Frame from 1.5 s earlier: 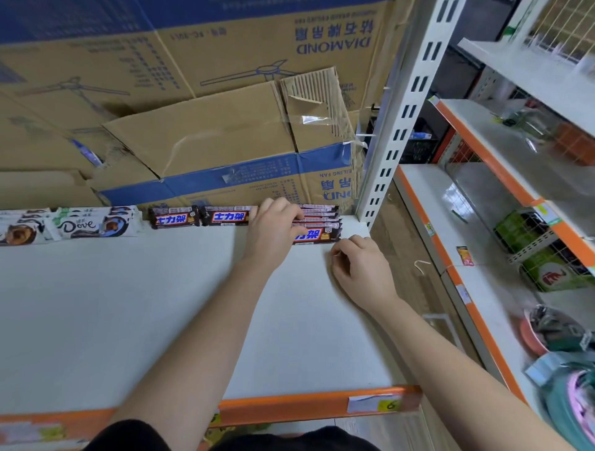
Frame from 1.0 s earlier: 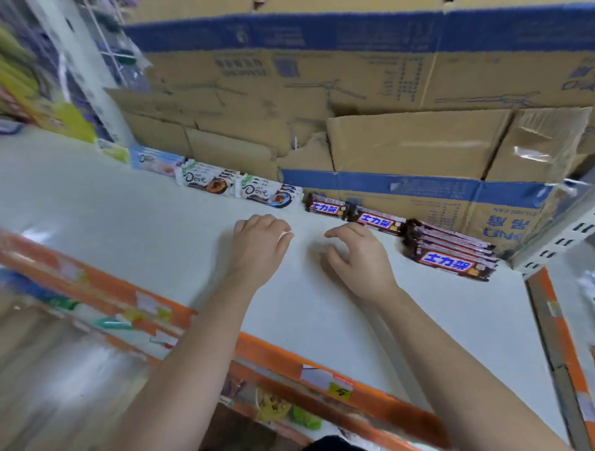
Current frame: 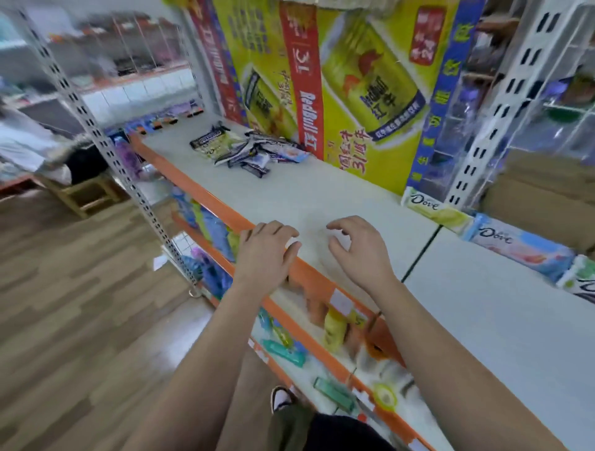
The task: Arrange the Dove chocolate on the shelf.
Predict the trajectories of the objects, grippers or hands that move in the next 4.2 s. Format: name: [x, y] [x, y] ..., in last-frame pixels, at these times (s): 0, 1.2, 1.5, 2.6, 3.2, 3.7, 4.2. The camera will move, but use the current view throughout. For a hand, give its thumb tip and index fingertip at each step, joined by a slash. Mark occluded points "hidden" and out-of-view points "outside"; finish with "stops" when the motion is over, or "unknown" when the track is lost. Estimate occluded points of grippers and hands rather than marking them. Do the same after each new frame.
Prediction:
yellow Dove bar: hidden [209, 137] [211, 140] [293, 152] [357, 196] [379, 202] [422, 212]
yellow Dove bar: hidden [214, 154] [217, 155] [321, 174] [424, 207] [424, 203] [439, 208]
left hand: [296, 241]/[294, 237] [198, 141]/[203, 138] [200, 140]/[203, 139] [281, 151]/[286, 146] [344, 191]/[349, 187] [366, 195]/[371, 193] [409, 206]/[415, 199]
right hand: [332, 238]/[327, 230] [218, 148]/[215, 141] [214, 152]/[215, 144] [320, 171]/[323, 172] [424, 206]/[430, 205] [426, 218]/[428, 210] [417, 247]/[411, 241]

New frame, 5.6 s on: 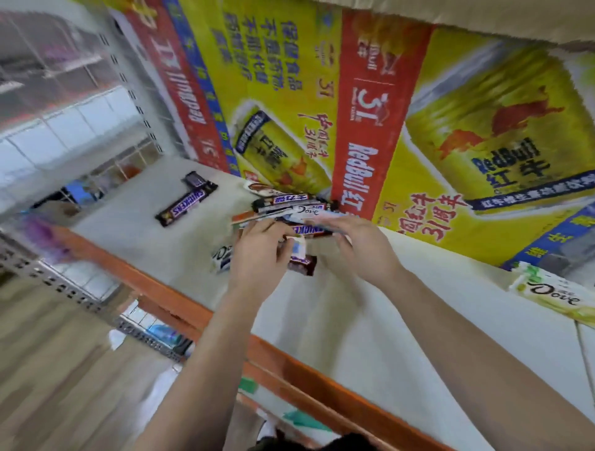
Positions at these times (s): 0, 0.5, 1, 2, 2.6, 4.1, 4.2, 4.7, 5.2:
light blue Dove bar: [311, 216] [317, 222] [390, 268] outside outside outside stops
long Snickers bar: [290, 200] [284, 197] [341, 220] outside outside outside outside outside hidden
left hand: [284, 241]/[289, 236] [274, 203]/[276, 193] [336, 224]/[336, 216] outside outside outside outside outside outside
right hand: [338, 234]/[323, 224] [317, 235]/[328, 219] [388, 285]/[401, 266] outside outside outside outside outside outside

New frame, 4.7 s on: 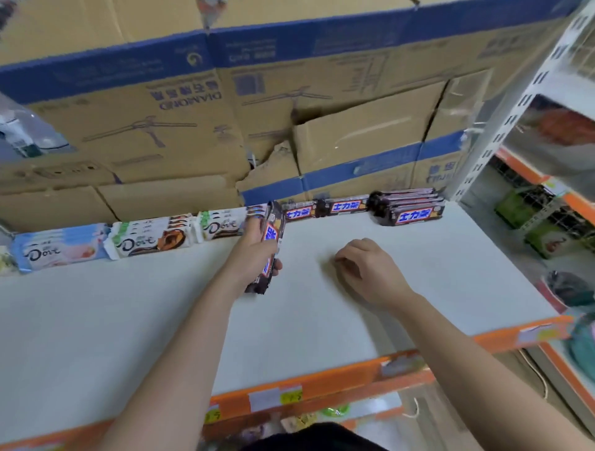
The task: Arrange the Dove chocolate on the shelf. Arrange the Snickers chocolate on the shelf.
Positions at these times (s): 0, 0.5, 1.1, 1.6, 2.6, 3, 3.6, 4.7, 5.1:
long Snickers bar: [267, 247] [394, 223] [420, 216] stops
left hand: [272, 245]/[275, 231] [395, 226]/[396, 215] [420, 217]/[413, 202] [299, 230]/[293, 220] outside outside outside outside outside
right hand: [344, 269]/[338, 264] [430, 271]/[426, 268] [429, 269]/[429, 267] [337, 256]/[335, 251] outside outside outside outside outside

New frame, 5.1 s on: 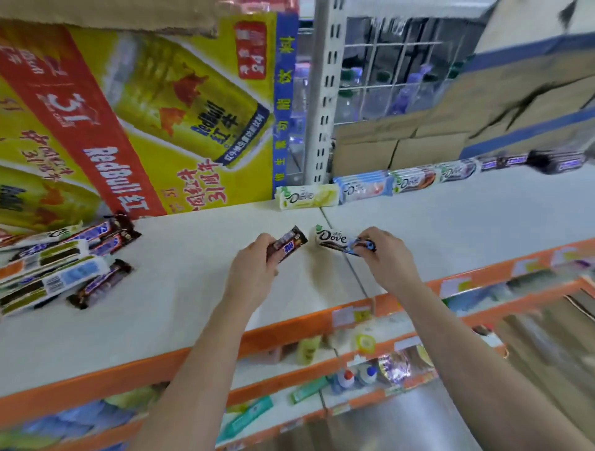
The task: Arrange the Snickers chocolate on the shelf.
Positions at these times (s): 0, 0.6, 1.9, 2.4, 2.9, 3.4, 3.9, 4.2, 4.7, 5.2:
short Snickers bar: [286, 245] [387, 213] [487, 177] [502, 166] [491, 166] stops
white and blue Dove bar: [343, 241] [439, 218] [460, 173] stops
left hand: [279, 251]/[277, 249] [391, 215]/[385, 213] [488, 177]/[489, 175] [505, 164]/[498, 161] [492, 163]/[484, 158] [471, 186]/[462, 187] [359, 271]/[340, 276] [259, 317]/[249, 316] [109, 317]/[103, 314] [68, 305]/[69, 299]
right hand: [359, 244]/[361, 241] [455, 222]/[452, 214] [511, 190]/[508, 189] [545, 193]/[538, 191] [548, 191]/[537, 190] [506, 192]/[498, 191] [383, 252]/[373, 246] [295, 276]/[285, 270] [148, 255]/[136, 257] [120, 251]/[110, 240]

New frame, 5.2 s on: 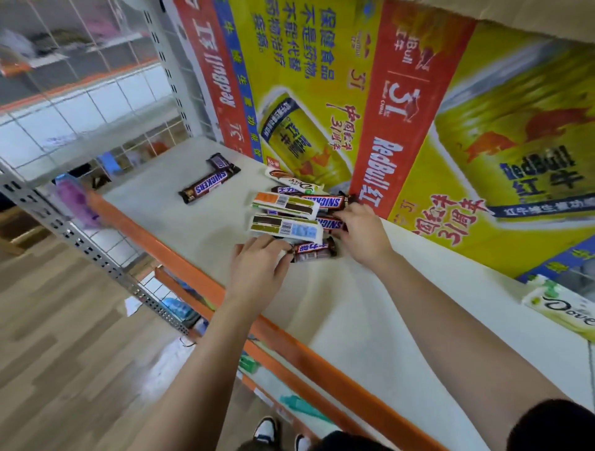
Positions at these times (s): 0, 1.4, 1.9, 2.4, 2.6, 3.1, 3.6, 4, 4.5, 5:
long Snickers bar: [302, 247] [415, 275] outside outside outside outside hidden hidden hidden hidden
long Snickers bar: [322, 222] [502, 344] outside outside hidden hidden outside hidden hidden hidden
left hand: [286, 255]/[288, 249] [412, 259]/[409, 264] outside outside outside outside outside outside outside outside
right hand: [335, 230]/[334, 215] [509, 366]/[517, 358] outside outside outside unknown

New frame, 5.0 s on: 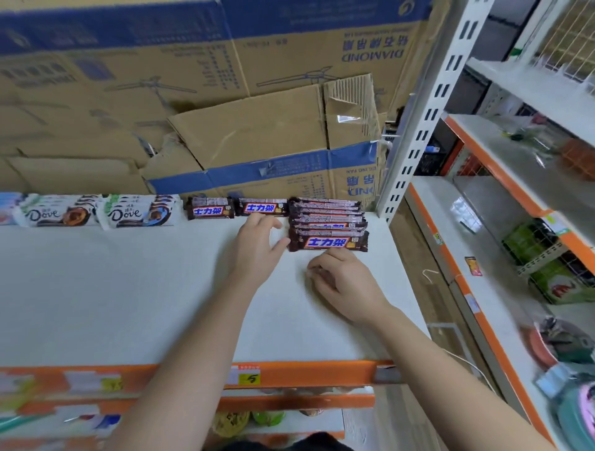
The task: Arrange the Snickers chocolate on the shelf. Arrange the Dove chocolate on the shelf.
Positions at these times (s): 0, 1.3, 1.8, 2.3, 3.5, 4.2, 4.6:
white and brown Dove bar: outside outside outside outside outside outside [33, 245]
left hand: [286, 240]/[281, 229] outside outside outside outside outside outside
right hand: [316, 274]/[311, 269] outside outside outside outside outside [33, 255]/[40, 243]

